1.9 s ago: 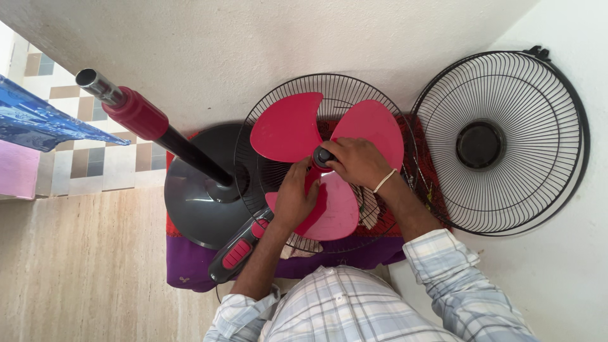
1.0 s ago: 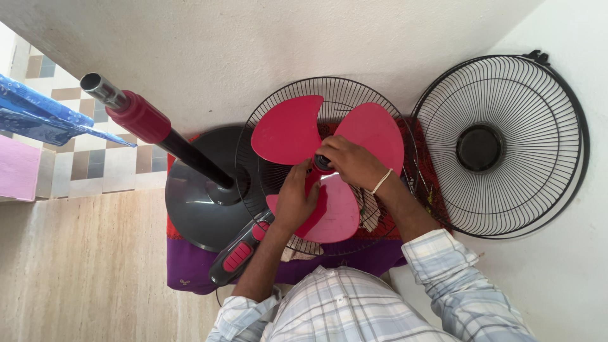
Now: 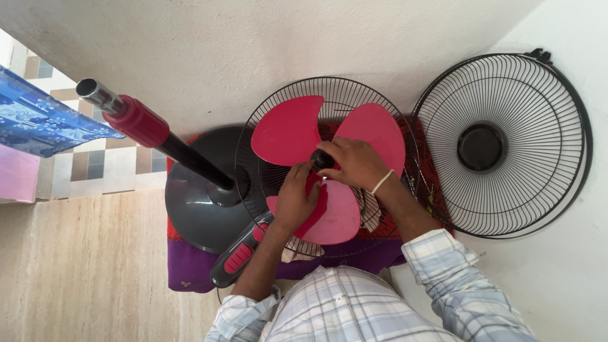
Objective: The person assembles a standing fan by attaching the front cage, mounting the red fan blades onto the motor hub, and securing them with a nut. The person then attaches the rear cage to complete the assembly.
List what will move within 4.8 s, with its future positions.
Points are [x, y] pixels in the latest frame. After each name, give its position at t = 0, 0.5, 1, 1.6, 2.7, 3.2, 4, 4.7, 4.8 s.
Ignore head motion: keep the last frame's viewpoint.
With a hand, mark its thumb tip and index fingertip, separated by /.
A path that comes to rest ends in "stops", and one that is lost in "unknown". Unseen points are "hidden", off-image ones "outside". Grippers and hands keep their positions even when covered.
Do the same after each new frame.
right hand: [323, 175]/[323, 149] [333, 167]/[325, 149] [323, 169]/[329, 152] [326, 171]/[323, 153] [324, 174]/[332, 152] [330, 173]/[322, 157] [331, 165]/[317, 158] stops

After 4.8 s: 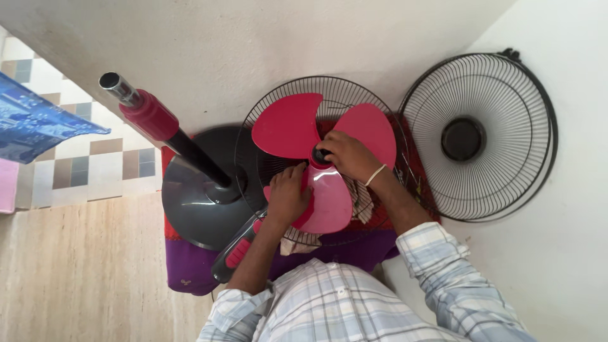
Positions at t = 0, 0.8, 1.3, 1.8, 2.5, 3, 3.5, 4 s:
right hand: [324, 161]/[318, 149] [329, 165]/[315, 154] [324, 164]/[322, 149] [316, 174]/[313, 134] [329, 168]/[314, 130] [336, 162]/[322, 127] [333, 158]/[323, 125] [325, 168]/[305, 135]

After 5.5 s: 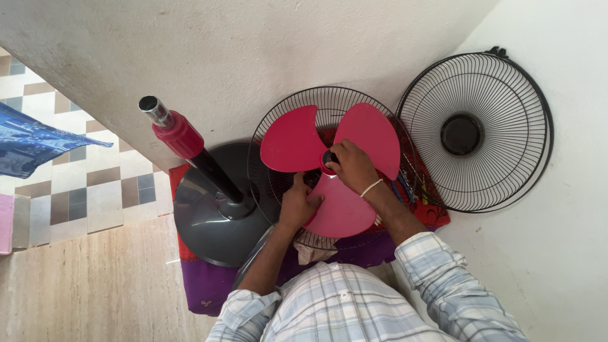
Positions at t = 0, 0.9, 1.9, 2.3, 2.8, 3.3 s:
black blade nut: [330, 159] [330, 162] [343, 157] stops
fan head with red blades and rear cage: [331, 166] [331, 168] [335, 165] [348, 164] [355, 161] [355, 161]
left hand: [322, 198]/[302, 171] [320, 200]/[300, 171] [308, 192]/[301, 175] [333, 195]/[330, 176] [369, 183]/[368, 167] [383, 183]/[380, 168]
right hand: [327, 166]/[333, 153] [336, 168]/[328, 158] [390, 141]/[384, 132] [512, 156]/[552, 147] [513, 168]/[535, 159] [512, 160]/[519, 149]

